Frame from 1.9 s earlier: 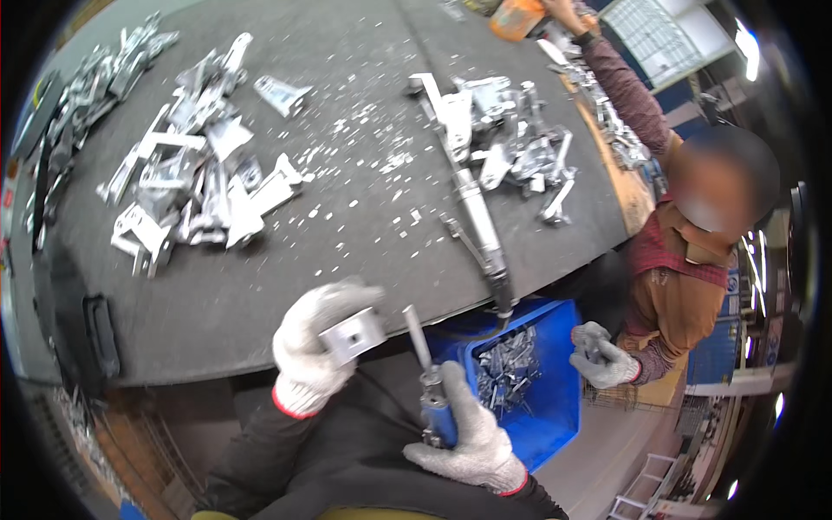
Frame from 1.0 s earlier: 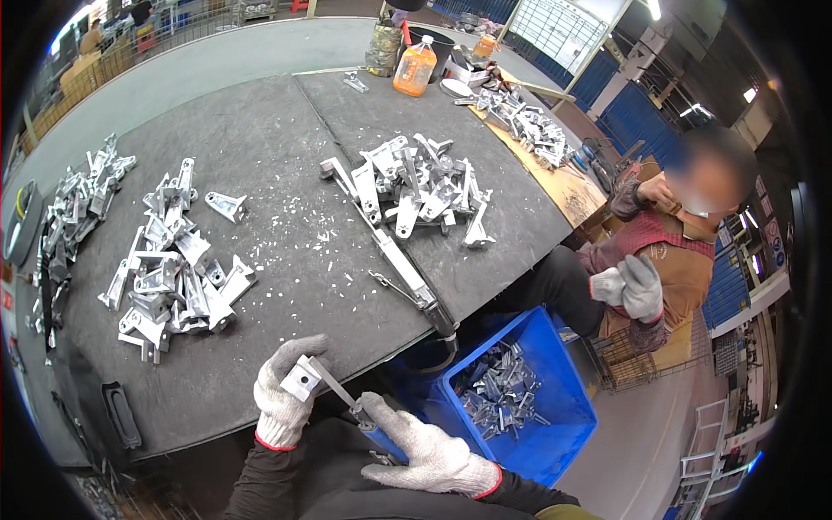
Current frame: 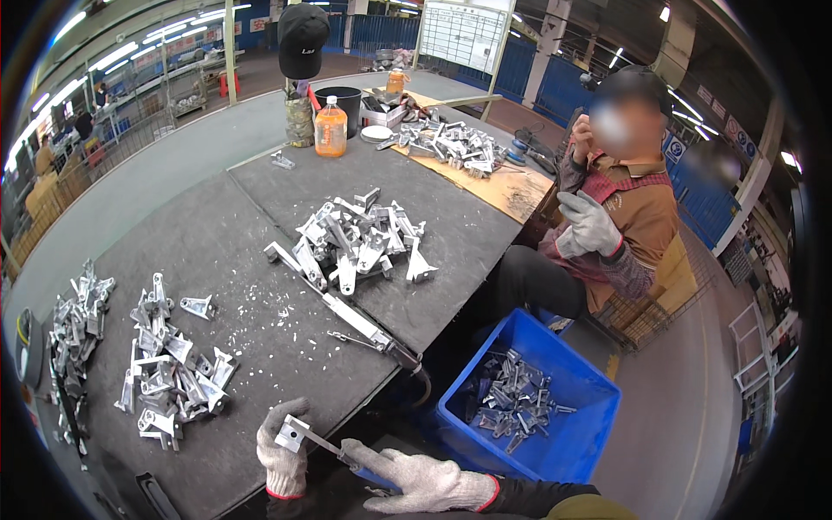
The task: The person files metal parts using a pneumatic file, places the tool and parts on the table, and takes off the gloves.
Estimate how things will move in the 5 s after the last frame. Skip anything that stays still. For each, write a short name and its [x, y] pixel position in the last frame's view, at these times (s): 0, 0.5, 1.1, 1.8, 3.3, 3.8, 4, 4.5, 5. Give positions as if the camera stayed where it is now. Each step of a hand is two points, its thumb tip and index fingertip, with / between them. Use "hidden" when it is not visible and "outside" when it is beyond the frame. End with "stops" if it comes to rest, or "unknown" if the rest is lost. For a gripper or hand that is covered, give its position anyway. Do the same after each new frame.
blue pneumatic file: [358, 465] [368, 455] [389, 466] [396, 464] [392, 476] [398, 478] [404, 444] [403, 442] [410, 436]
silver metal bracket: [293, 434] [305, 432] [314, 430] [313, 429] [315, 432] [308, 430] [315, 426] [325, 415] [325, 414]
left hand: [300, 423]/[299, 405] [313, 417]/[313, 402] [316, 418]/[321, 404] [316, 419]/[321, 401] [319, 424]/[316, 401] [313, 423]/[317, 399] [315, 411]/[321, 399] [323, 410]/[322, 393] [320, 407]/[323, 393]
right hand: [372, 503]/[351, 442] [381, 498]/[363, 432] [402, 499]/[374, 456] [411, 494]/[380, 459] [414, 506]/[377, 463] [421, 509]/[382, 467] [412, 491]/[388, 434] [409, 466]/[376, 449] [416, 460]/[383, 444]

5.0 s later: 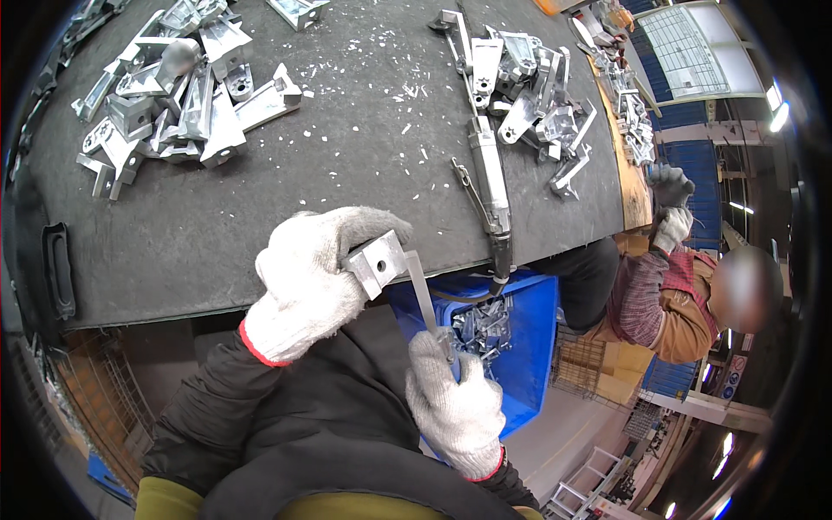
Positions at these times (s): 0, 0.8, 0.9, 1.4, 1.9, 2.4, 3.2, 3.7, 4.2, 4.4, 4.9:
blue pneumatic file: [441, 348] [404, 377] [407, 379] [404, 377] [401, 378] [401, 375] [404, 372] [408, 371] [389, 391] [387, 387] [433, 352]
silver metal bracket: [378, 264] [355, 298] [355, 298] [358, 300] [356, 296] [356, 297] [354, 295] [352, 298] [347, 298] [350, 297] [372, 281]
left hand: [383, 251]/[395, 232] [377, 293]/[386, 254] [376, 296]/[386, 257] [382, 292]/[387, 258] [381, 277]/[393, 252] [376, 288]/[387, 257] [380, 293]/[389, 259] [374, 294]/[385, 259] [378, 294]/[389, 262] [378, 291]/[386, 260] [385, 271]/[389, 241]
right hand: [421, 375]/[408, 340] [386, 426]/[391, 374] [386, 427]/[393, 375] [377, 430]/[392, 369] [381, 428]/[392, 370] [382, 427]/[388, 373] [392, 421]/[383, 381] [401, 415]/[381, 376] [392, 454]/[374, 377] [390, 450]/[375, 381] [425, 390]/[393, 344]

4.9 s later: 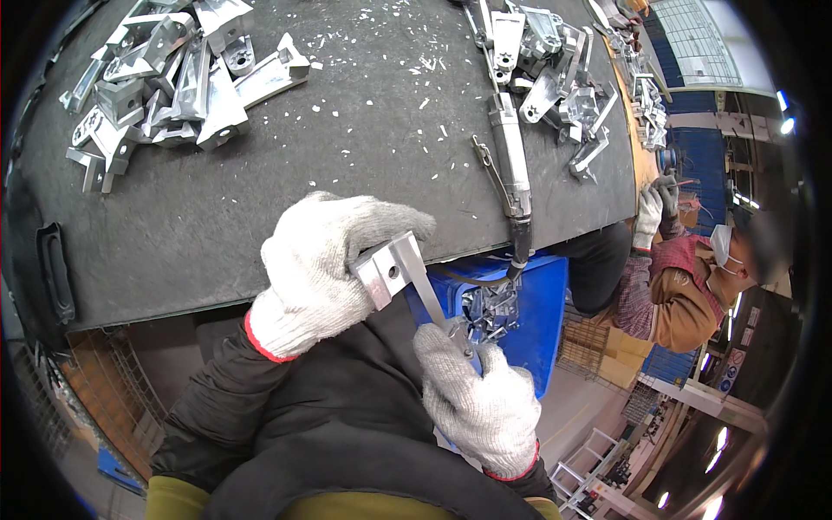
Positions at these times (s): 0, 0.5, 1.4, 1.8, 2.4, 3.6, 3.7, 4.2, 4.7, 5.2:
blue pneumatic file: [451, 341] [461, 334] [464, 337] [459, 340] [460, 334] [463, 273] [459, 248] [447, 205] [438, 211] [453, 202]
silver metal bracket: [390, 269] [396, 266] [400, 261] [401, 260] [400, 258] [354, 273] [345, 270] [313, 188] [570, 73] hidden
silver metal bracket: [222, 109] [222, 109] [222, 109] [222, 109] [222, 109] [222, 109] [222, 109] [222, 109] [222, 109] [241, 108]
left hand: [404, 258]/[408, 225] [413, 258]/[416, 226] [409, 244]/[417, 219] [407, 246]/[415, 220] [400, 249]/[408, 224] [384, 260]/[397, 230] [367, 231]/[389, 210] [367, 195]/[350, 136] [589, 101]/[558, 83] [293, 89]/[290, 32]
right hand: [441, 379]/[410, 335] [450, 370]/[416, 324] [448, 385]/[418, 327] [442, 384]/[410, 328] [446, 381]/[422, 331] [417, 322]/[495, 228] [419, 297]/[490, 203] [420, 253]/[477, 166] [413, 251]/[460, 168] [420, 257]/[478, 165]

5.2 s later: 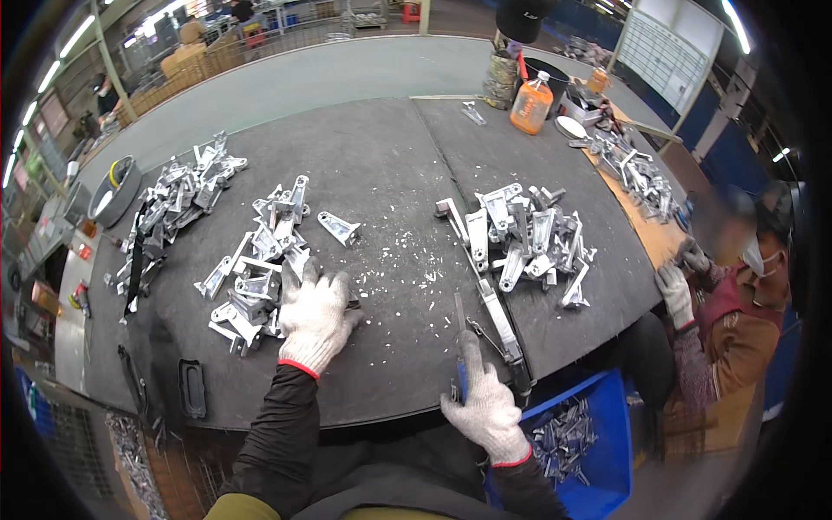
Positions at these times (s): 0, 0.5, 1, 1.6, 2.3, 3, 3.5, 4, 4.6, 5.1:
blue pneumatic file: [463, 361] [468, 363] [469, 365] [471, 366] [460, 454] [435, 451] [421, 469] [438, 456] [469, 431] [467, 431]
silver metal bracket: [341, 305] hidden hidden hidden [390, 405] [394, 407] [394, 409] [397, 406] [409, 395] [406, 394]
silver metal bracket: [327, 322] [338, 323] [379, 347] [339, 319] stops
left hand: [354, 308]/[344, 275] [398, 367]/[413, 345] [395, 427]/[411, 385] [410, 409]/[405, 390] [420, 414]/[410, 378] [423, 412]/[413, 384] [423, 416]/[415, 387] [424, 411]/[415, 384] [426, 406]/[422, 376] [428, 407]/[423, 378]
right hand: [448, 400]/[475, 333] [449, 398]/[484, 333] [449, 397]/[485, 336] [448, 396]/[484, 336] [440, 487]/[461, 426] [429, 487]/[419, 449] [418, 515]/[416, 451] [433, 499]/[435, 454] [473, 468]/[447, 431] [475, 469]/[447, 432]

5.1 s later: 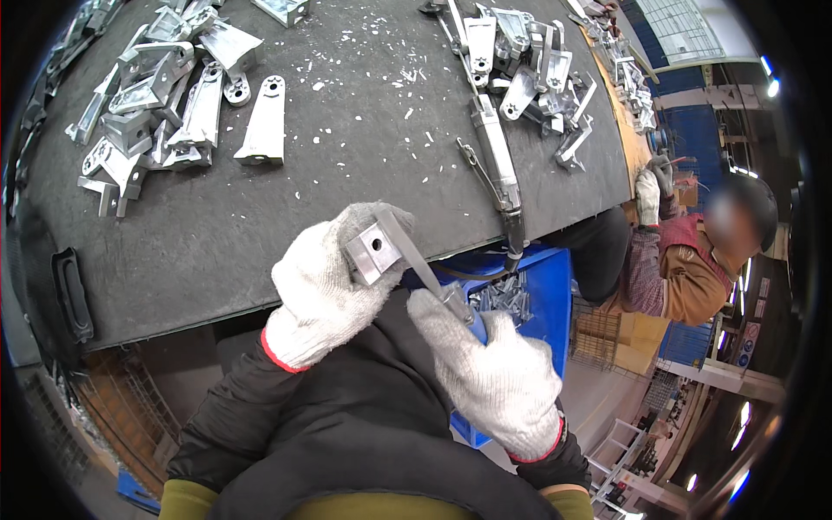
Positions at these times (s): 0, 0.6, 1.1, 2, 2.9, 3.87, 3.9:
blue pneumatic file: [454, 305] [418, 359] [417, 360] [435, 346] [452, 306] [423, 296] [423, 294]
silver metal bracket: [374, 250] [345, 265] [343, 264] [355, 250] [298, 219] [552, 46] [557, 61]
left hand: [402, 269]/[399, 223] [391, 274]/[375, 228] [391, 271]/[375, 228] [394, 259]/[379, 219] [323, 246]/[326, 160] [563, 75]/[540, 36] [553, 84]/[525, 42]
right hand: [463, 360]/[427, 307] [412, 397]/[407, 349] [414, 399]/[398, 341] [424, 399]/[420, 336] [417, 352]/[458, 271] [393, 344]/[422, 260] [394, 343]/[423, 260]

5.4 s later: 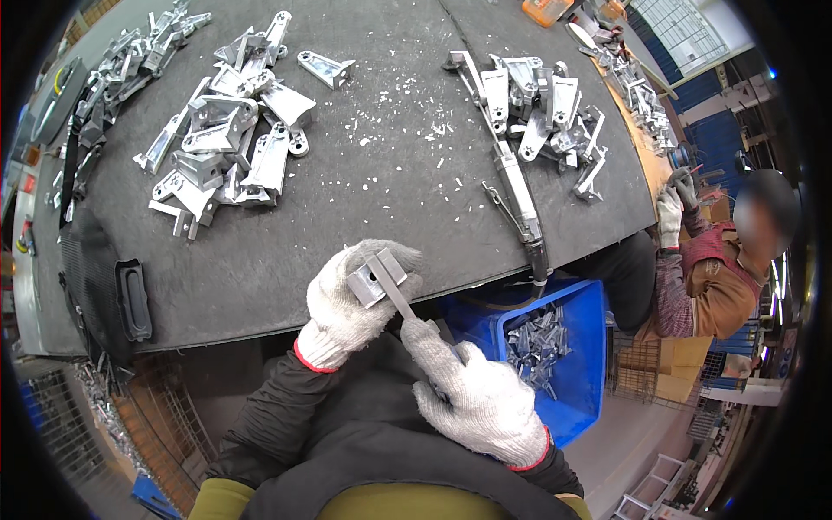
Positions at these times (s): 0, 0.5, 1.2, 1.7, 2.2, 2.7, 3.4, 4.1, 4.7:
blue pneumatic file: [425, 338] [432, 339] [419, 359] [431, 342] [453, 327] [470, 309] [440, 379] [442, 394] [448, 367]
silver metal bracket: [377, 277] [377, 277] [376, 280] [380, 280] [386, 274] [393, 264] [383, 300] [391, 303] [398, 296]
left hand: [417, 286]/[405, 255] [419, 288]/[409, 263] [419, 293]/[406, 261] [416, 293]/[403, 262] [426, 289]/[412, 256] [430, 278]/[417, 249] [400, 310]/[390, 261] [421, 337]/[399, 262] [417, 292]/[407, 256]
right hand: [426, 390]/[405, 323] [436, 394]/[407, 341] [425, 421]/[402, 335] [435, 404]/[420, 345] [457, 385]/[437, 331] [485, 364]/[450, 306] [439, 435]/[432, 351] [450, 443]/[428, 375] [446, 420]/[444, 358]

